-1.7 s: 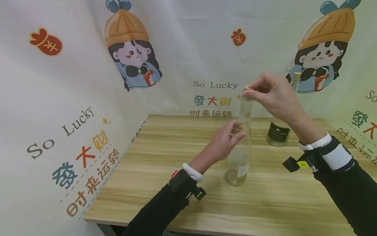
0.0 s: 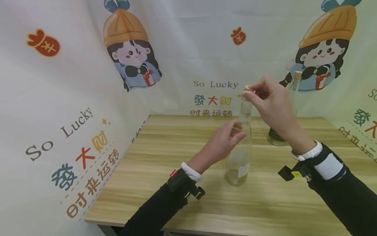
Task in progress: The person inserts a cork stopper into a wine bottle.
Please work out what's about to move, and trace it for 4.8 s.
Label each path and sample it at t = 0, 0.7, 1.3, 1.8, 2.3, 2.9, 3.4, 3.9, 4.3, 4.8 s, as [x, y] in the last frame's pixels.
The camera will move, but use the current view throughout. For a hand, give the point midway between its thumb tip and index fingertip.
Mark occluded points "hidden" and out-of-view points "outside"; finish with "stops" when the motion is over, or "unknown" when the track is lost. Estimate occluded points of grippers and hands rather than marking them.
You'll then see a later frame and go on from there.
clear glass bottle with white label: [240, 146] [241, 145] [240, 145] [240, 145] [241, 145] [245, 142] [252, 138] [257, 130] [259, 124] [258, 118]
tan cork stopper: [249, 89] [249, 91] [249, 91] [249, 91] [249, 91] [255, 89] [262, 86] [268, 80] [269, 77] [268, 72]
left hand: [237, 129] [234, 129] [204, 127] [179, 129] [164, 136] [156, 138] [151, 139] stops
right hand: [237, 93] [237, 98] [233, 115] [230, 124] [230, 131] [235, 130] [242, 125] [248, 118] [251, 113] [250, 107]

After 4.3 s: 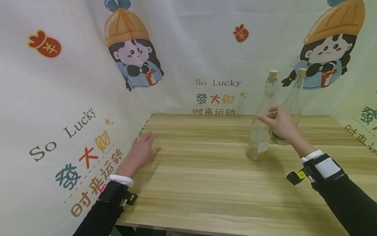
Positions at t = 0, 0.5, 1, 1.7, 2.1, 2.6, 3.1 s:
clear glass bottle with white label: [262, 123] [261, 117] [261, 113] [260, 109] [259, 107] [260, 104] [260, 103]
tan cork stopper: [273, 75] [271, 70] [272, 68] [269, 65] [268, 64] stops
right hand: [254, 112] [253, 106] [253, 103] [251, 99] [251, 98] stops

